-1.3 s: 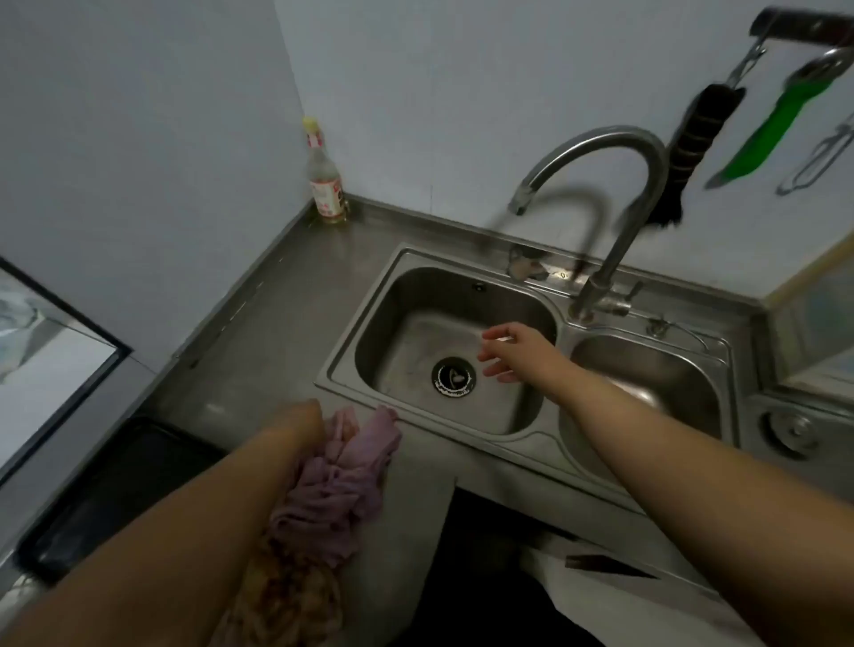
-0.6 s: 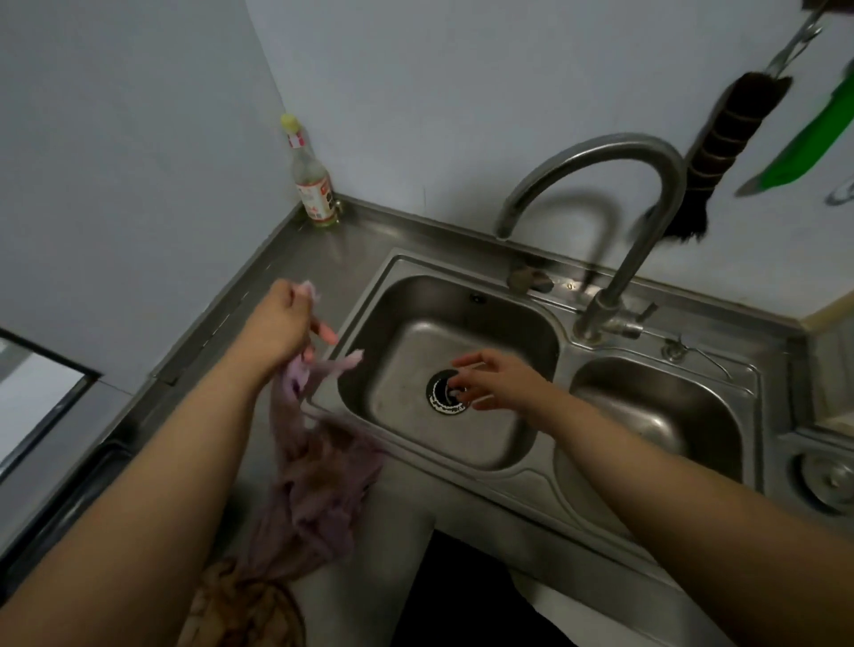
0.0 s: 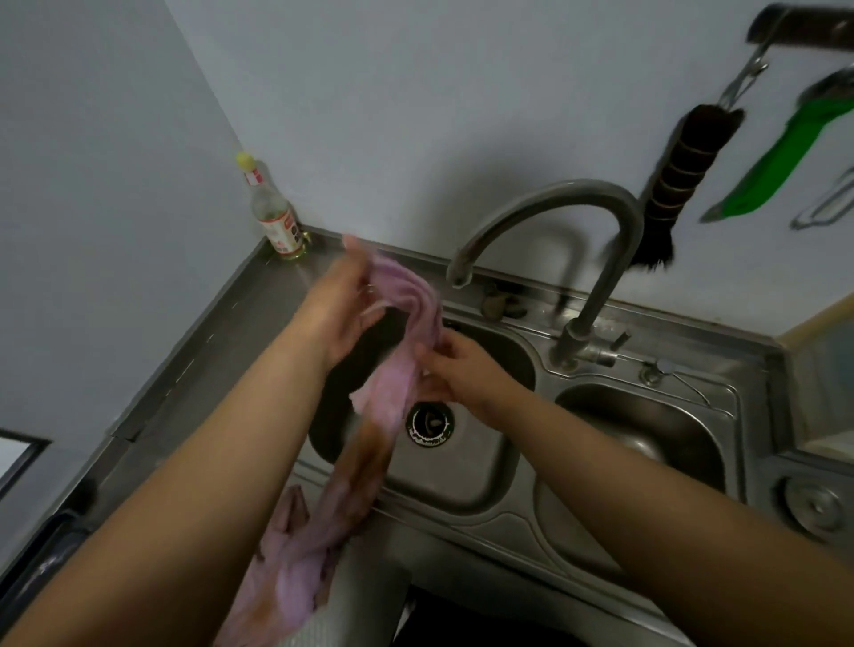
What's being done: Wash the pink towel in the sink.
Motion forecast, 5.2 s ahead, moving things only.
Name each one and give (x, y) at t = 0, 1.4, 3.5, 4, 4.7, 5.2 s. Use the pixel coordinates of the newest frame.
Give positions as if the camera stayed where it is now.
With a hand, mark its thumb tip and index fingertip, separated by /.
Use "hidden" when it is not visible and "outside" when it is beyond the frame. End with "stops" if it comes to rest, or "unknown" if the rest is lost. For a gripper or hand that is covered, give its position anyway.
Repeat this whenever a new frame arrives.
stained pink towel: (384, 394) (474, 349) (451, 390) (442, 344) (456, 396) (445, 356)
left hand: (359, 239)/(395, 262) (434, 300)/(466, 300) unknown
right hand: (411, 347)/(405, 341) (622, 331)/(624, 343) (442, 295)/(439, 320) (454, 289)/(446, 302) (444, 292)/(438, 314) (445, 299)/(436, 309)

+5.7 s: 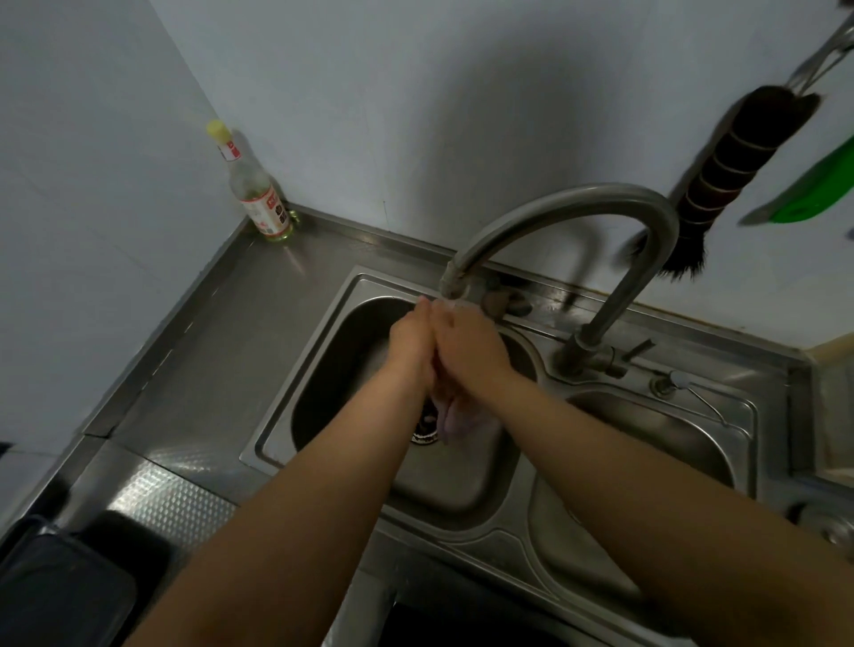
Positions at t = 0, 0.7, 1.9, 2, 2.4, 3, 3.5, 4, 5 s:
stained pink towel: (456, 407) (452, 368) (477, 410) (464, 420) (446, 375) (453, 363) (432, 358) (453, 387) (432, 354)
left hand: (438, 303)/(459, 322) (433, 309)/(465, 325) (448, 318)/(472, 334) (434, 310)/(457, 325) (398, 321)/(418, 341) (452, 292)/(472, 327) (412, 296)/(433, 320) (434, 294)/(451, 302) (397, 295)/(414, 312)
right hand: (442, 308)/(431, 335) (462, 291)/(451, 317) (455, 294)/(449, 311) (428, 303)/(424, 326) (477, 284)/(469, 314) (447, 291)/(441, 313) (449, 308)/(442, 320) (425, 279)/(426, 307) (451, 296)/(438, 329)

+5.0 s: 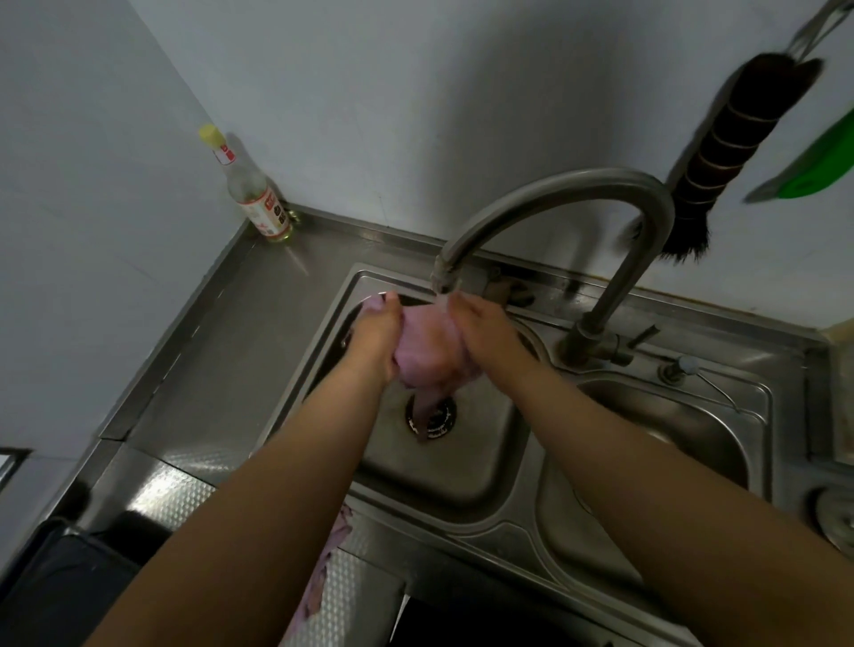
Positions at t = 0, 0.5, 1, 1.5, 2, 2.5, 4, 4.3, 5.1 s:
stained pink towel: (430, 350) (436, 372) (442, 396) (432, 366) (419, 344) (464, 405) (441, 366) (436, 370) (461, 378)

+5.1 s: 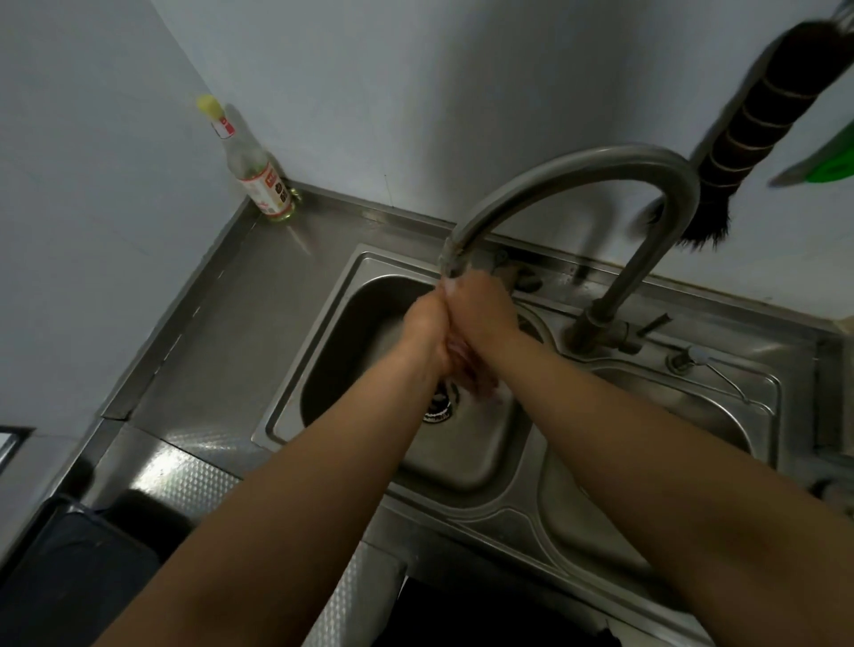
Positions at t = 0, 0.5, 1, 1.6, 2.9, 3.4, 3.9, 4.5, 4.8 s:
stained pink towel: (467, 365) (443, 368) (440, 337) (443, 367) (459, 342) (442, 337) (424, 329) (449, 333) (427, 326)
left hand: (447, 288)/(477, 302) (444, 289)/(471, 305) (406, 283)/(428, 290) (432, 279)/(448, 301) (409, 337)/(411, 338) (439, 301)/(444, 306) (412, 262)/(409, 267) (412, 266)/(427, 292) (379, 257)/(401, 269)
right hand: (449, 271)/(448, 296) (444, 279)/(444, 308) (454, 288)/(451, 287) (429, 266)/(425, 294) (481, 282)/(471, 287) (458, 252)/(444, 284) (468, 334)/(456, 325) (449, 279)/(454, 314) (467, 308)/(462, 324)

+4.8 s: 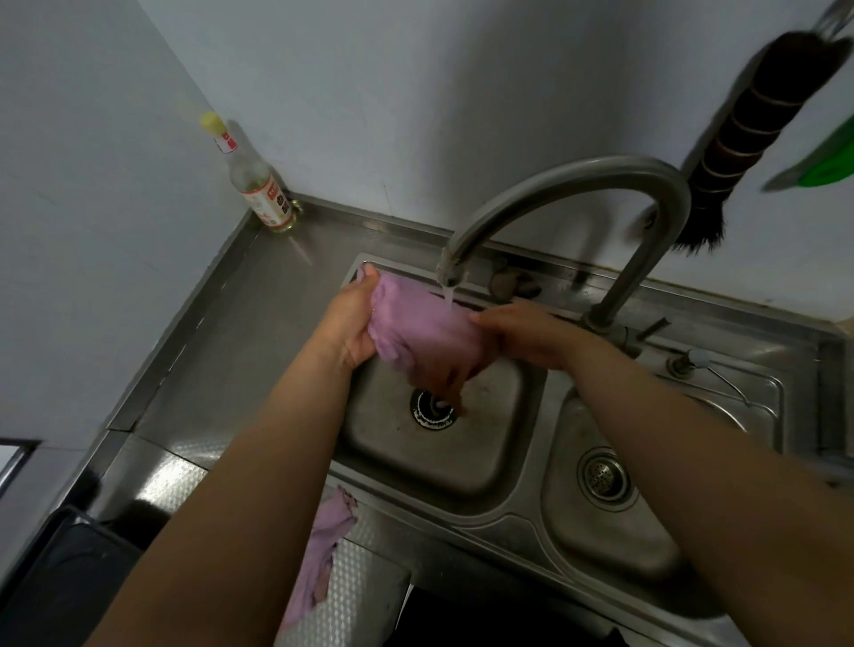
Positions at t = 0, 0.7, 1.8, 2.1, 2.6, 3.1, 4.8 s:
stained pink towel: (427, 334) (450, 358) (434, 343) (463, 357) (458, 366) (428, 332) (428, 326)
left hand: (378, 267)/(400, 278) (451, 299)/(474, 316) (410, 290)/(418, 296) (444, 289)/(464, 297) (440, 300)/(464, 308) (399, 267)/(429, 300) (407, 311)/(419, 307)
right hand: (466, 315)/(461, 331) (456, 280)/(447, 311) (460, 289)/(450, 320) (457, 272)/(448, 300) (459, 280)/(443, 307) (447, 317)/(451, 343) (454, 290)/(452, 306)

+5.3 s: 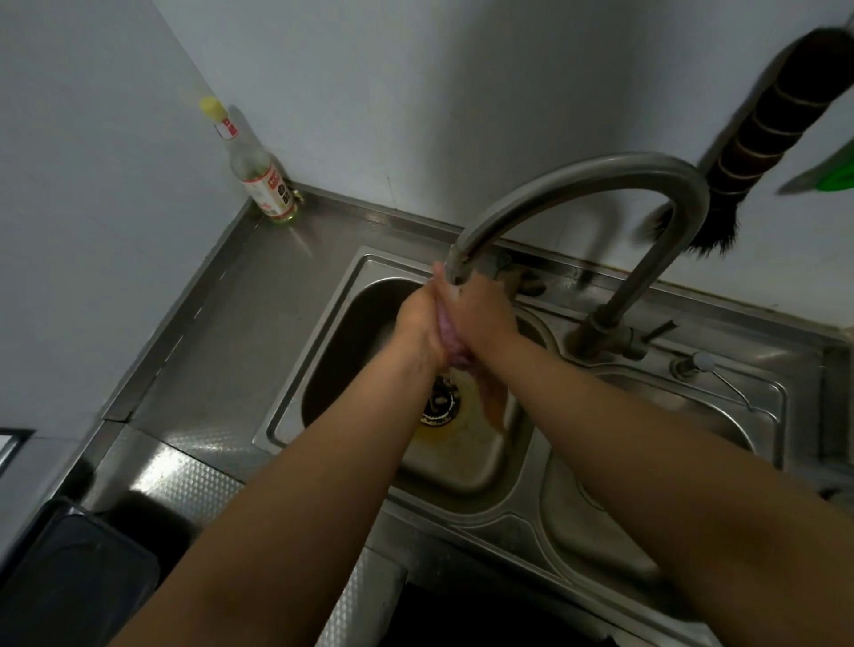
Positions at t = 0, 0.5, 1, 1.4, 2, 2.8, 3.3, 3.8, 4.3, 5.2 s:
stained pink towel: (459, 350) (432, 339) (436, 324) (425, 349) (430, 314) (438, 342) (437, 335) (421, 323) (427, 319) (434, 337)
left hand: (440, 279)/(471, 290) (433, 301)/(450, 327) (419, 289)/(430, 297) (424, 283)/(449, 303) (418, 279)/(416, 281) (425, 290)/(440, 302) (439, 299)/(464, 307) (398, 292)/(408, 299) (414, 289)/(458, 290) (429, 293)/(465, 301)
right hand: (427, 267)/(438, 309) (428, 270)/(447, 298) (433, 285)/(431, 311) (419, 287)/(415, 332) (450, 346)/(450, 333) (427, 283)/(418, 306) (449, 288)/(437, 308) (458, 314)/(446, 315) (433, 284)/(422, 306) (451, 290)/(452, 319)

